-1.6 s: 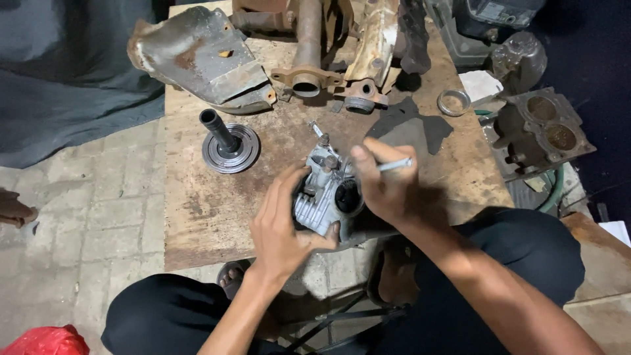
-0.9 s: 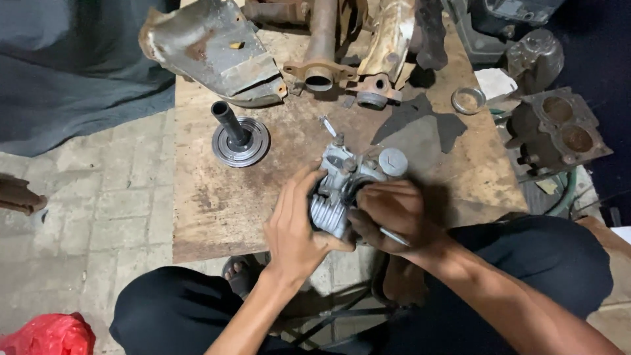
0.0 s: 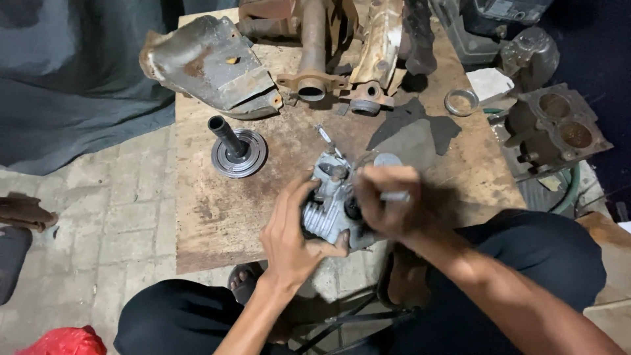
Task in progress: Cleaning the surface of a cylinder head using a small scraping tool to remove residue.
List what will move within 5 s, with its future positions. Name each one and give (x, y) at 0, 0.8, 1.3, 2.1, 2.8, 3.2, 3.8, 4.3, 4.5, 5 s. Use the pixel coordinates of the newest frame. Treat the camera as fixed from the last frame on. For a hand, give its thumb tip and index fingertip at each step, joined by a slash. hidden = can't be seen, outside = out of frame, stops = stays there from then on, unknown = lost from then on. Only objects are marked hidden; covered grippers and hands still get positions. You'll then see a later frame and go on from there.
thin metal scraping tool: (380, 196) (391, 182) (375, 238) (393, 193) (394, 197) (392, 203) (393, 199) (376, 258) (393, 212) (383, 236)
left hand: (359, 246)/(318, 187) (359, 252)/(319, 185) (348, 254)/(314, 185) (350, 257)/(320, 183) stops
right hand: (351, 181)/(358, 194) (367, 168)/(371, 176) (348, 223)/(354, 229) (372, 177)/(390, 196) (373, 180)/(393, 195) (370, 185)/(370, 202) (375, 177)/(379, 199) (340, 246)/(370, 246) (368, 190)/(377, 208) (352, 220)/(370, 234)

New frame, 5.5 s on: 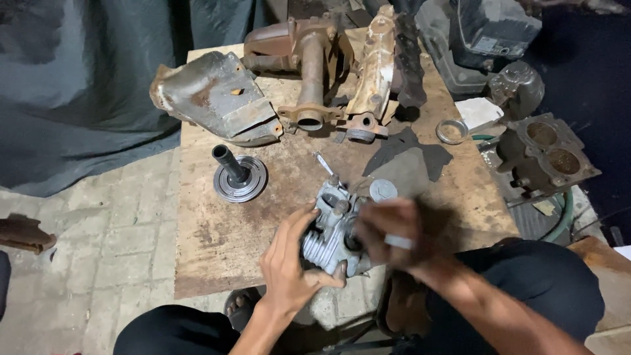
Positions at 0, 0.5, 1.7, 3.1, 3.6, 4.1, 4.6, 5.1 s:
thin metal scraping tool: (383, 239) (384, 234) (384, 238) (400, 186) (399, 222) (391, 206) (375, 223) (376, 211)
left hand: (346, 283)/(313, 212) (346, 281)/(311, 209) (349, 278)/(310, 212) (345, 285)/(312, 212) (341, 276)/(324, 197) (354, 287)/(333, 208) (352, 276)/(322, 200) (350, 273)/(317, 200)
right hand: (358, 226)/(358, 232) (357, 214)/(373, 231) (357, 226)/(375, 230) (380, 169)/(395, 194) (389, 204)/(372, 222) (376, 186)/(374, 211) (347, 213)/(362, 228) (349, 202)/(365, 220)

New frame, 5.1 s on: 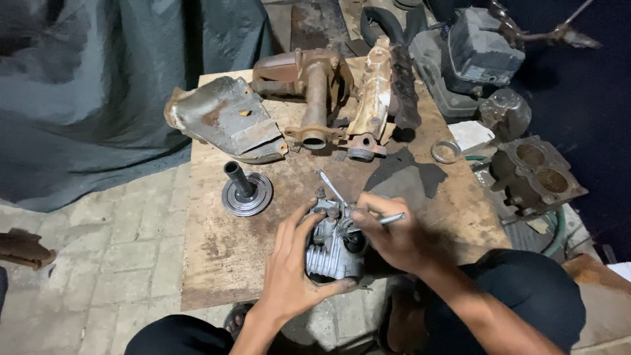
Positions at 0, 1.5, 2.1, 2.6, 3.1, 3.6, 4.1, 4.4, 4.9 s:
thin metal scraping tool: (378, 223) (357, 224) (359, 230) (360, 221) (366, 212) (364, 227) (365, 224) (378, 217) (403, 211)
left hand: (354, 282)/(322, 213) (353, 293)/(323, 214) (348, 281)/(325, 212) (345, 281)/(324, 213) (347, 281)/(326, 215) (348, 286)/(330, 215) (344, 281)/(326, 215) (348, 302)/(337, 221) (353, 293)/(335, 220)
right hand: (353, 214)/(368, 231) (351, 229)/(354, 234) (347, 241)/(340, 236) (346, 226)/(347, 226) (359, 218)/(356, 218) (352, 230)/(351, 228) (354, 227)/(355, 227) (370, 222)/(368, 221) (386, 205)/(392, 227)

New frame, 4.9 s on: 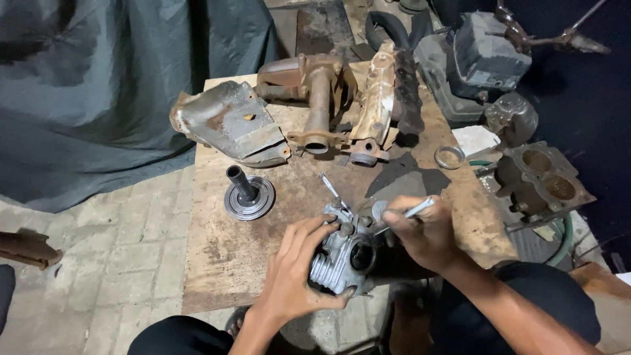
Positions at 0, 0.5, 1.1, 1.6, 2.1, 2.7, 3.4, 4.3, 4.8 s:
silver finned cylinder head: (344, 256) (344, 251) (333, 243) (334, 248) (326, 250) (329, 248) (339, 254) (337, 246) (331, 242)
thin metal scraping tool: (403, 217) (422, 223) (387, 217) (366, 194) (356, 217) (360, 201) (361, 206) (365, 189) (350, 196)
left hand: (353, 299)/(336, 225) (362, 293)/(337, 226) (345, 280)/(324, 216) (349, 282)/(326, 217) (345, 284)/(321, 217) (343, 286)/(321, 217) (356, 301)/(327, 223) (347, 281)/(326, 218) (347, 273)/(320, 213)
right hand: (387, 210)/(393, 233) (410, 200)/(396, 229) (369, 216)/(365, 226) (357, 191)/(362, 213) (348, 227)/(356, 205) (353, 205)/(348, 206) (355, 201)/(351, 213) (351, 170)/(355, 191) (324, 176)/(332, 197)

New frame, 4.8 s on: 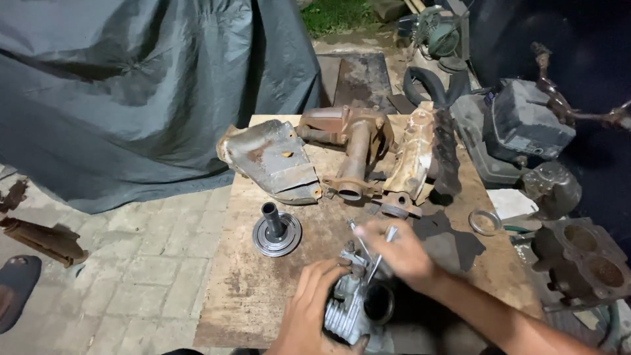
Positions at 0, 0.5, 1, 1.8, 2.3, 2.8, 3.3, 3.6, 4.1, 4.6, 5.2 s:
silver finned cylinder head: (359, 301) (362, 308) (365, 310) (370, 314) (366, 315) (365, 309) (365, 309) (363, 308) (361, 310) (366, 307) (359, 305)
thin metal scraping tool: (382, 253) (388, 269) (392, 258) (409, 260) (393, 274) (399, 250) (396, 262) (393, 251) (381, 272) (395, 252) (399, 264)
left hand: (372, 339)/(350, 267) (369, 347)/(355, 274) outside/(356, 275) outside/(361, 280) outside/(358, 278) (375, 354)/(355, 276) outside/(355, 274) (371, 354)/(349, 271) (370, 347)/(348, 270) outside/(355, 272) (366, 344)/(349, 271)
right hand: (358, 229)/(362, 251) (366, 261)/(393, 272) (376, 242)/(391, 260) (387, 244)/(419, 258) (369, 261)/(400, 271) (383, 233)/(390, 253) (377, 246)/(396, 266) (374, 230)/(395, 254) (360, 259)/(387, 275) (383, 230)/(400, 252) (374, 242)/(397, 268)

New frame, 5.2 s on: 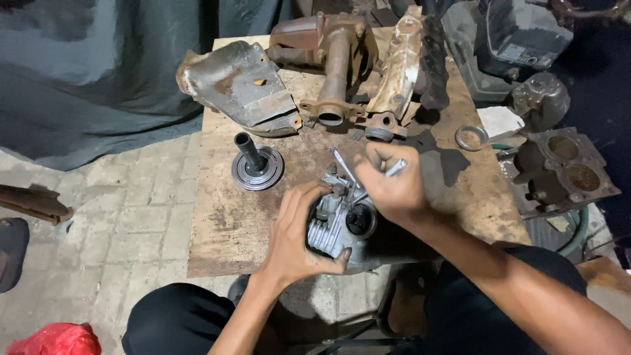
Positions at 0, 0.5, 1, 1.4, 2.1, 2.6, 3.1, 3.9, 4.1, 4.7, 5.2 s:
silver finned cylinder head: (342, 224) (351, 230) (346, 234) (351, 235) (351, 235) (354, 240) (355, 235) (354, 235) (350, 238) (354, 235) (351, 231)
thin metal scraping tool: (381, 179) (375, 171) (365, 191) (388, 167) (385, 165) (379, 196) (376, 187) (386, 176) (377, 196) (387, 176) (384, 175)
left hand: (350, 258)/(330, 193) (355, 262)/(336, 199) (352, 263)/(333, 201) (359, 268)/(338, 200) (360, 286)/(340, 194) (367, 282)/(344, 199) (365, 278)/(344, 196) (359, 268)/(343, 205) (358, 268)/(344, 204) (363, 275)/(343, 195) (356, 265)/(339, 201)
right hand: (354, 161)/(379, 184) (364, 155)/(378, 170) (348, 180)/(357, 195) (375, 148)/(385, 163) (374, 148)/(393, 166) (353, 176)/(380, 199) (358, 168)/(370, 191) (369, 160)/(389, 182) (351, 178)/(371, 202) (371, 153)/(394, 177) (368, 150)/(390, 177)

